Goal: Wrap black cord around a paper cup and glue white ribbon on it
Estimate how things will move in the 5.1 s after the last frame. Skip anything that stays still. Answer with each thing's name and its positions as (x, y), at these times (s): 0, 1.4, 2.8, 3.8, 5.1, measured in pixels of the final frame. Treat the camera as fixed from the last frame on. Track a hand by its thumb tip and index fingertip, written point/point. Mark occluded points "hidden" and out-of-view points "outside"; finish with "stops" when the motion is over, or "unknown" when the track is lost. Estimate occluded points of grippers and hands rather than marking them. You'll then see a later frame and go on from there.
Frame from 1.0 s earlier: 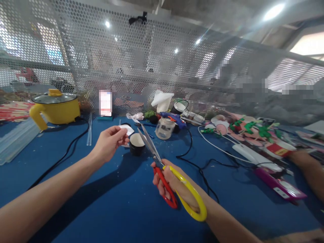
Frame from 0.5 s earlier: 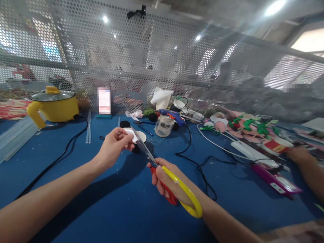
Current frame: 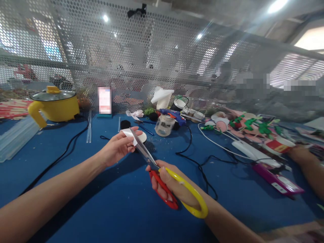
left hand: (135, 137)/(139, 130) (136, 139)/(136, 141) (139, 141)/(140, 143) (133, 136)/(131, 139) (135, 138)/(132, 142)
right hand: (158, 165)/(148, 172) (167, 164)/(150, 173) (170, 160)/(149, 173) (177, 160)/(153, 177) (171, 165)/(149, 179)

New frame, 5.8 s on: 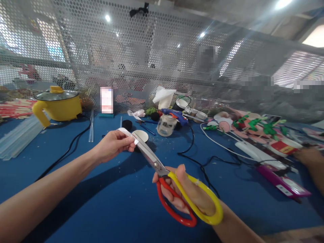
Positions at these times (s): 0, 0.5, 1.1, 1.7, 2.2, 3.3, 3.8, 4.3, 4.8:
white ribbon: (130, 135) (131, 138) (133, 140) (134, 140) (134, 141) (134, 139) (135, 140) stops
left hand: (138, 138)/(135, 143) (139, 143)/(137, 147) (139, 144)/(136, 149) (141, 145)/(138, 149) (142, 148)/(139, 150) (139, 138)/(137, 141) (138, 137)/(135, 142) (138, 139)/(137, 143) (139, 142)/(139, 146)
right hand: (178, 164)/(154, 180) (174, 163)/(152, 178) (172, 169)/(152, 179) (168, 167)/(153, 180) (170, 168)/(153, 178) (176, 172)/(154, 182) (180, 172)/(155, 180) (182, 175)/(155, 180) (171, 174)/(158, 182)

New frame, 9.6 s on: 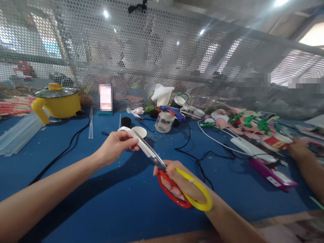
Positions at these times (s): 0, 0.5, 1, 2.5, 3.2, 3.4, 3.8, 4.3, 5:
left hand: (140, 140)/(140, 141) (140, 142)/(139, 142) (140, 142)/(140, 143) (136, 133)/(135, 138) (139, 138)/(138, 143) (139, 138)/(138, 143) (140, 142)/(138, 146) (140, 144)/(142, 136) (135, 134)/(133, 135)

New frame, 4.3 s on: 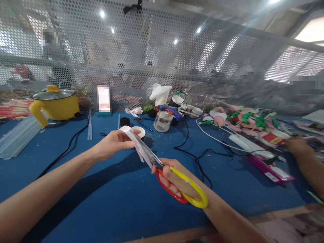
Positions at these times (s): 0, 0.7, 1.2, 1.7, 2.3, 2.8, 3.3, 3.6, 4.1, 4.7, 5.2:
scissors with red and yellow handles: (162, 167) (162, 169) (160, 168) (160, 168) (161, 168) (161, 168) (161, 168) (161, 169) (160, 169) (166, 173) (164, 174)
white ribbon: (136, 141) (132, 139) (133, 139) (134, 140) (135, 141) (135, 143) (134, 140) (133, 140) (130, 136) stops
left hand: (137, 144)/(140, 136) (133, 134)/(131, 135) (134, 135)/(131, 137) (136, 137)/(134, 139) (136, 140)/(135, 143) (138, 145)/(136, 147) (133, 142)/(139, 131) (131, 136)/(137, 129) (130, 130)/(129, 132) (129, 127)/(124, 129) (128, 124)/(123, 125)
right hand: (163, 165)/(155, 173) (164, 166)/(155, 174) (170, 170)/(150, 172) (168, 166)/(151, 172) (155, 169)/(152, 172) (153, 173)/(154, 173) (157, 169)/(154, 173) (163, 169)/(154, 174) (158, 168)/(151, 172) (180, 175)/(158, 174) (169, 186)/(153, 174)

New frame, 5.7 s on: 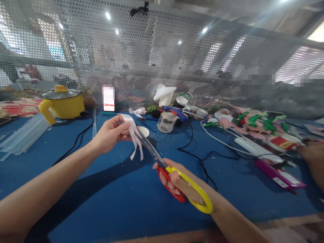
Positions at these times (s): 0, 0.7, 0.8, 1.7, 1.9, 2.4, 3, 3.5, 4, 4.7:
scissors with red and yellow handles: (165, 167) (161, 163) (162, 164) (160, 160) (160, 157) (161, 158) (164, 163) (165, 170) (166, 168) (166, 166)
white ribbon: (133, 132) (142, 142) (142, 143) (140, 147) (142, 143) (142, 140) (141, 140) (137, 145) (140, 144) (141, 142)
left hand: (134, 123)/(127, 124) (145, 137)/(144, 135) (145, 137)/(143, 136) (143, 140)/(138, 145) (143, 139)/(138, 144) (144, 141)/(139, 143) (144, 139)/(147, 131) (138, 144)/(147, 136) (143, 145)/(144, 141) (144, 143)/(143, 143)
right hand: (172, 173)/(155, 170) (164, 163)/(151, 164) (164, 164)/(151, 164) (151, 164)/(155, 163) (155, 156)/(155, 162) (160, 159)/(154, 163) (165, 165)/(155, 166) (159, 181)/(154, 171) (162, 174)/(156, 171) (171, 169)/(155, 169)

